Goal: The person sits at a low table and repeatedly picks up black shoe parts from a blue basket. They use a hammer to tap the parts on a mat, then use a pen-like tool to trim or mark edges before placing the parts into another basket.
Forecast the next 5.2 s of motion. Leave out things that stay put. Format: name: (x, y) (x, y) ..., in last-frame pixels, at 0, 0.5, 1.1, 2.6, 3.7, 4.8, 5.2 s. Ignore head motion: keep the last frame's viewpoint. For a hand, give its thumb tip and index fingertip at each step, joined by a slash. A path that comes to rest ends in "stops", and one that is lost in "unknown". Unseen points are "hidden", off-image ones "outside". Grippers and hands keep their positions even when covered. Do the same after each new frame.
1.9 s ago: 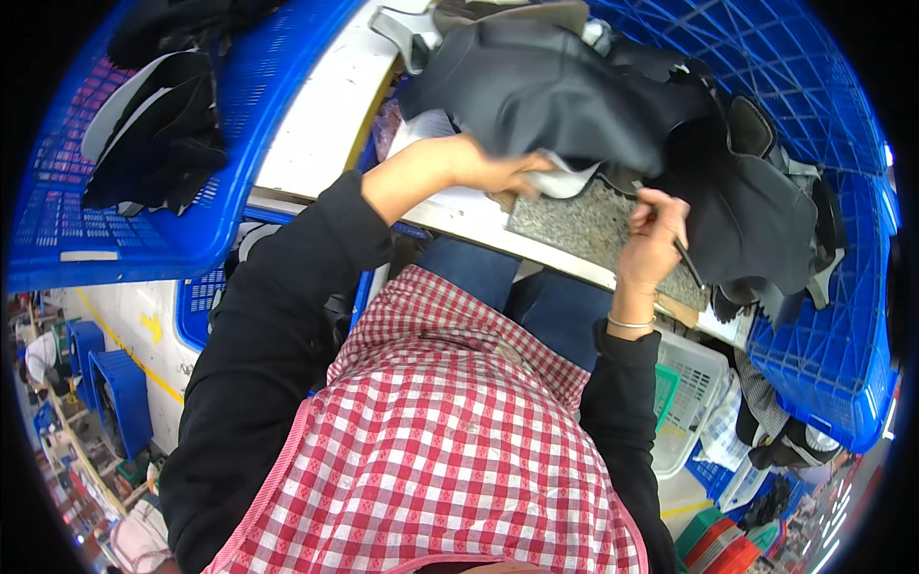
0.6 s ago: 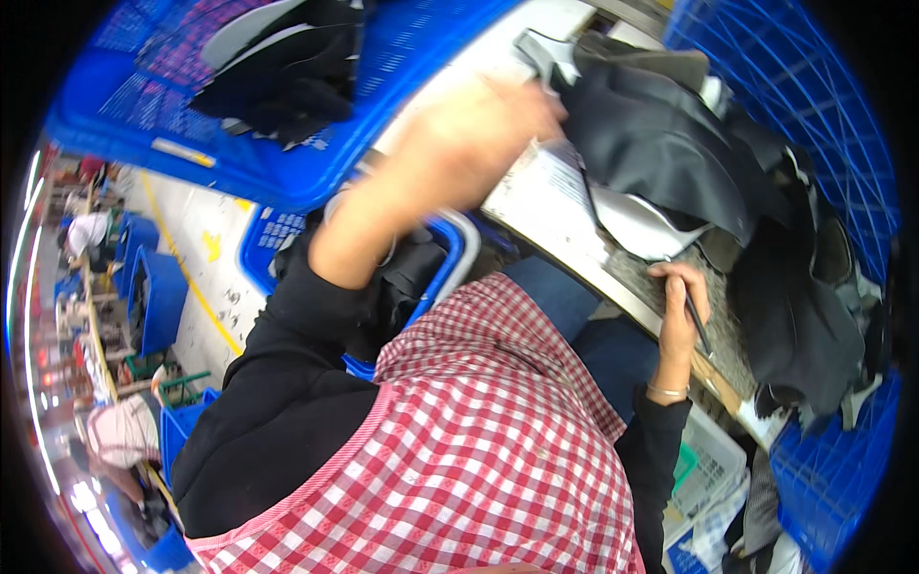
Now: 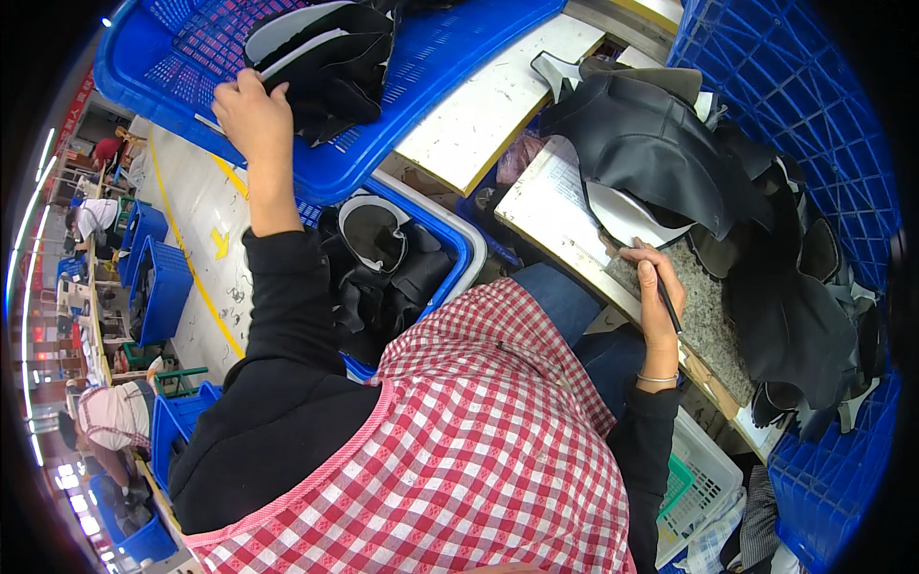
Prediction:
black pen-like tool: (665, 297) (656, 299) (620, 236) (618, 227) (611, 234) (615, 243) (616, 253)
black shoe upper: (323, 65) (342, 43) (544, 127) (543, 112) (543, 112) (552, 169) (600, 53)
black shoe upper: hidden hidden (393, 97) (400, 102) (513, 130) (540, 91) (542, 11)
left hand: (281, 83)/(261, 81) (321, 8)/(311, 6) (550, 184)/(571, 175) (349, 94)/(338, 98) (539, 212)/(537, 195) (526, 218)/(532, 164) (568, 85)/(579, 84)
right hand: (639, 259)/(633, 254) (631, 261)/(626, 252) (582, 200)/(588, 202) (583, 199)/(589, 213) (574, 205)/(581, 218) (597, 211)/(585, 203) (597, 221)/(588, 216)

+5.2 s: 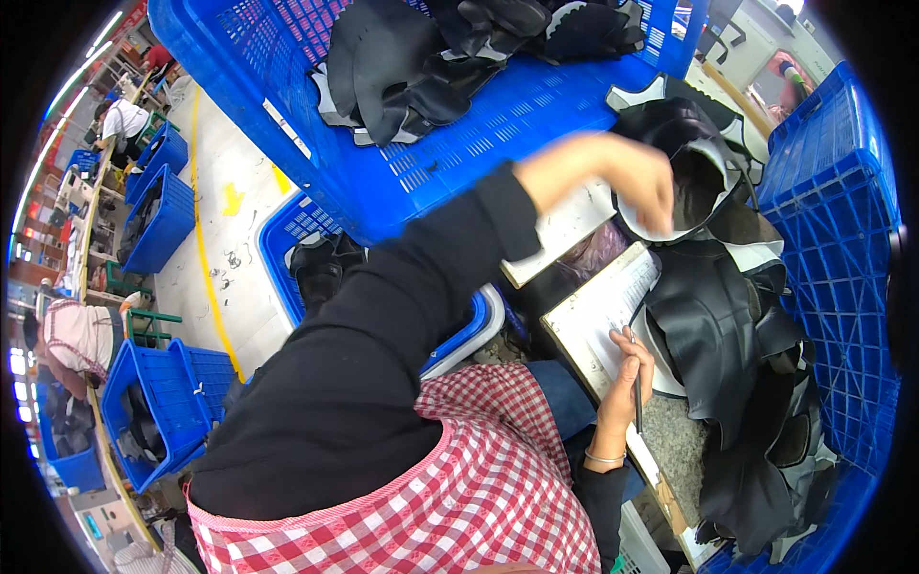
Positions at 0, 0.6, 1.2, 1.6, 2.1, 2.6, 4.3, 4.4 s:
black pen-like tool: (638, 387) (629, 390) (648, 351) (630, 338) (631, 338) (649, 351) (635, 360) (636, 383)
black shoe upper: (696, 194) (669, 207) hidden hidden hidden hidden hidden hidden
black shoe upper: (672, 141) (693, 223) (693, 223) (693, 223) (693, 223) (693, 223) hidden hidden
black shoe upper: (388, 75) (391, 71) (576, 222) (575, 235) (576, 238) (528, 237) stops
black shoe upper: hidden hidden (473, 115) (473, 115) (473, 115) (486, 88) (607, 229) (605, 226)
left hand: (653, 211)/(660, 208) (428, 23)/(407, 14) (554, 315)/(585, 298) (561, 324)/(586, 281) (562, 329)/(594, 288) (420, 54)/(406, 52) (574, 311)/(615, 316) (570, 310)/(602, 311)
right hand: (633, 356)/(623, 344) (625, 355)/(610, 346) (625, 318)/(625, 316) (605, 308)/(612, 322) (605, 310)/(612, 326) (634, 322)/(625, 336) (609, 326)/(613, 338) (613, 351)/(616, 354)

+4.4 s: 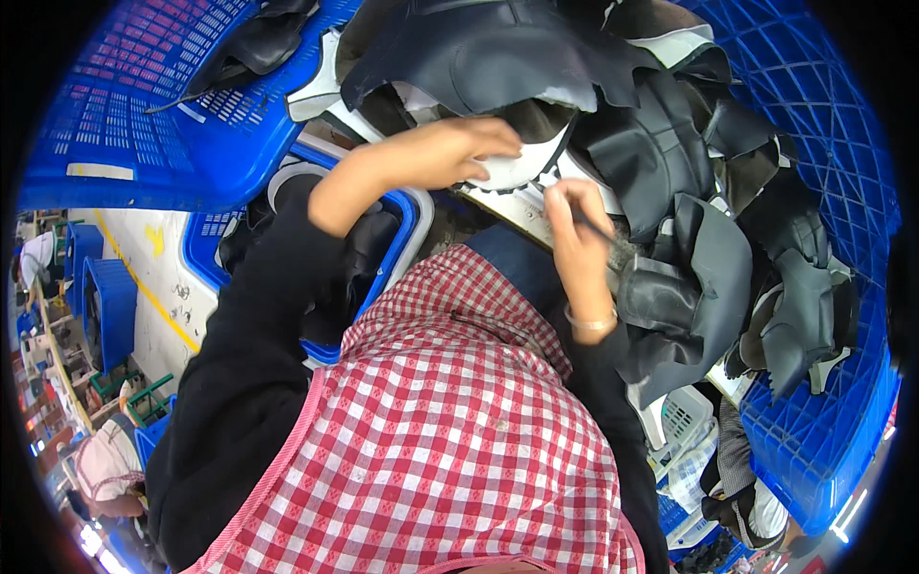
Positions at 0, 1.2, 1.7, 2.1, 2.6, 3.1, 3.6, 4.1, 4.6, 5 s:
black pen-like tool: (587, 221) (826, 290) (629, 124) (641, 144) (622, 215) (579, 166) (580, 176) (561, 167) (579, 195) (615, 251)
black shoe upper: (395, 112) (653, 1) outside outside hidden hidden hidden hidden hidden hidden
black shoe upper: (481, 65) hidden (624, 65) (633, 77) (639, 105) stops
black shoe upper: (258, 46) (258, 46) (258, 46) (272, 46) (414, 51) (400, 89) (414, 115) (416, 116) (418, 108) (381, 75)
left hand: (479, 167)/(516, 155) (554, 3)/outside (442, 49)/(444, 46) (235, 46)/(228, 58) (409, 93)/(435, 83) (441, 169)/(484, 125) (465, 198)/(492, 157) (467, 199)/(506, 142) (469, 181)/(506, 129) (257, 44)/(250, 26)
right hand: (544, 193)/(549, 195) (829, 263)/(836, 276) (615, 104)/(621, 84) (640, 130)/(637, 115) (576, 156)/(584, 129) (525, 145)/(535, 153) (526, 163)/(541, 177) (509, 157)/(528, 167) (520, 179)/(532, 190) (548, 226)/(561, 232)

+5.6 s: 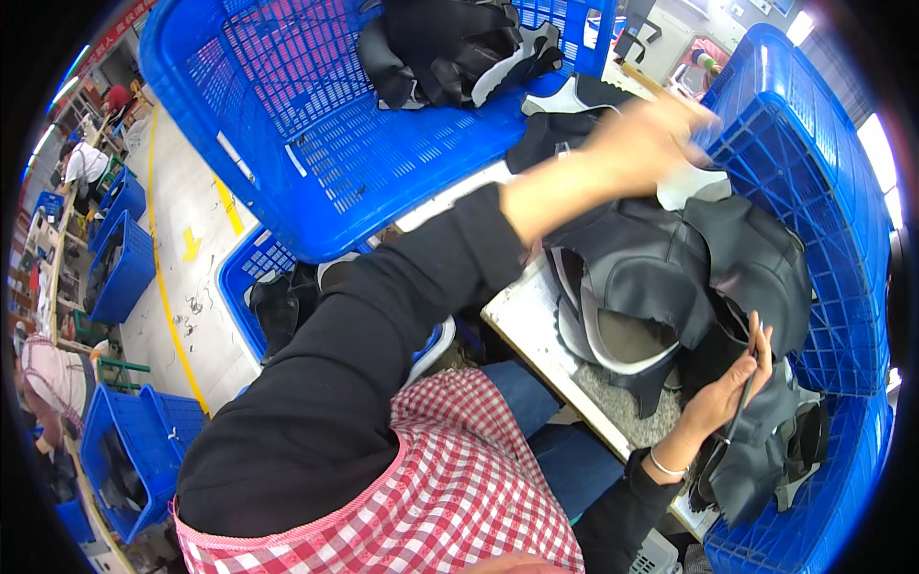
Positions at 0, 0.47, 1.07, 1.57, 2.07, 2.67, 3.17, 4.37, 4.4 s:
black pen-like tool: (744, 390) (751, 423) (590, 338) (603, 320) (583, 341) (571, 311) (579, 319) (563, 325) (558, 330)
black shoe upper: (445, 40) (443, 41) (385, 144) (481, 213) (528, 229) (514, 257) (508, 253) (512, 244) (508, 243)
left hand: (684, 153)/(695, 117) (416, 39)/(403, 27) (431, 175)/(441, 161) (495, 256)/(511, 247) (510, 291)/(527, 289) (516, 293)/(533, 293) (516, 293)/(534, 294) (407, 242)/(415, 235) (406, 197)/(416, 181)
right hand: (753, 364)/(759, 334) (760, 399)/(763, 373) (568, 322)/(564, 301) (578, 294)/(563, 293) (545, 320)/(544, 325) (539, 296)/(546, 302) (546, 298)/(549, 301) (535, 302)/(541, 284) (524, 311)/(532, 294)

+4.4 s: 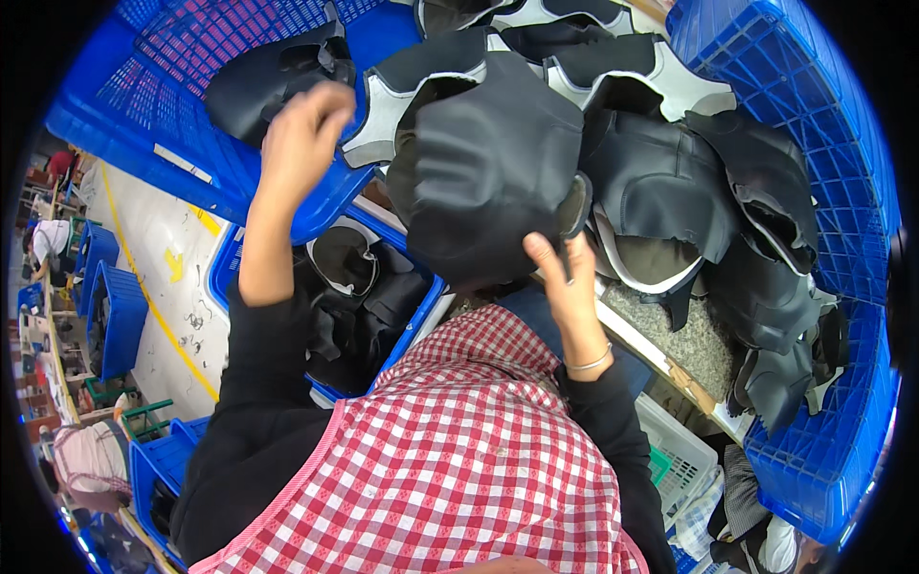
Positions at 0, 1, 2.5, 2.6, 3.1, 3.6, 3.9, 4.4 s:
black pen-like tool: (566, 258) (836, 298) (815, 202) (803, 202) (589, 256) (526, 181) (532, 189) (529, 189)
black shoe upper: (491, 172) (785, 193) (790, 263) stops
black shoe upper: (419, 86) (471, 131) (740, 113) (732, 114) (702, 134) stops
black shoe upper: (459, 14) hidden outside outside (444, 103) (468, 108) stops
left hand: (364, 149)/(371, 129) (503, 216)/(543, 171) outside outside (444, 178)/(455, 139) (472, 148)/(471, 130) (468, 145)/(466, 129) (465, 146)/(462, 129)
right hand: (525, 244)/(529, 222) (808, 235)/(838, 270) (780, 174)/(789, 163) (776, 174)/(783, 165) (534, 225)/(523, 207) (491, 170)/(505, 178) (498, 171)/(513, 186) (495, 173)/(511, 189)

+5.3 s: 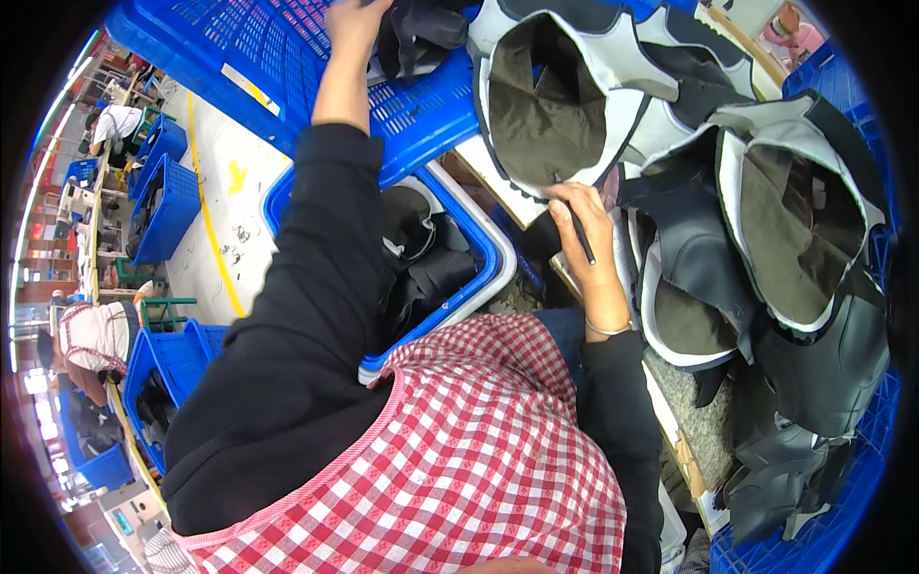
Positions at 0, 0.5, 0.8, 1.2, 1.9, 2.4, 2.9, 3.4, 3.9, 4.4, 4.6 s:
black pen-like tool: (579, 230) (615, 245) (611, 225) (592, 209) (608, 232) (715, 461) (705, 510) (755, 518) hidden hidden hidden
black shoe upper: (553, 103) (613, 131) (613, 131) (613, 131) (613, 131) (613, 131) (613, 131) (613, 131) (613, 131) (613, 131) hidden
black shoe upper: (409, 36) (503, 130) (492, 125) (500, 134) (502, 121) (529, 127) (508, 119) (508, 119) (508, 119) (548, 132) (712, 197)
left hand: outside (485, 189)/(489, 170) (534, 203)/(565, 152) (532, 212)/(576, 156) (532, 205)/(572, 152) (532, 241)/(571, 220) (699, 473)/(707, 473) (737, 487)/(740, 494) (436, 20)/(424, 4) (540, 117)/(527, 98) (522, 179)/(587, 171)
right hand: (550, 203)/(552, 192) (579, 215)/(573, 211) (576, 204)/(580, 212) (561, 195)/(575, 211) (568, 211)/(575, 216) (675, 442)/(671, 428) (683, 498)/(690, 496) (728, 449)/(726, 445) (680, 501)/(687, 490) (660, 450)/(666, 439) (686, 443)/(714, 436)

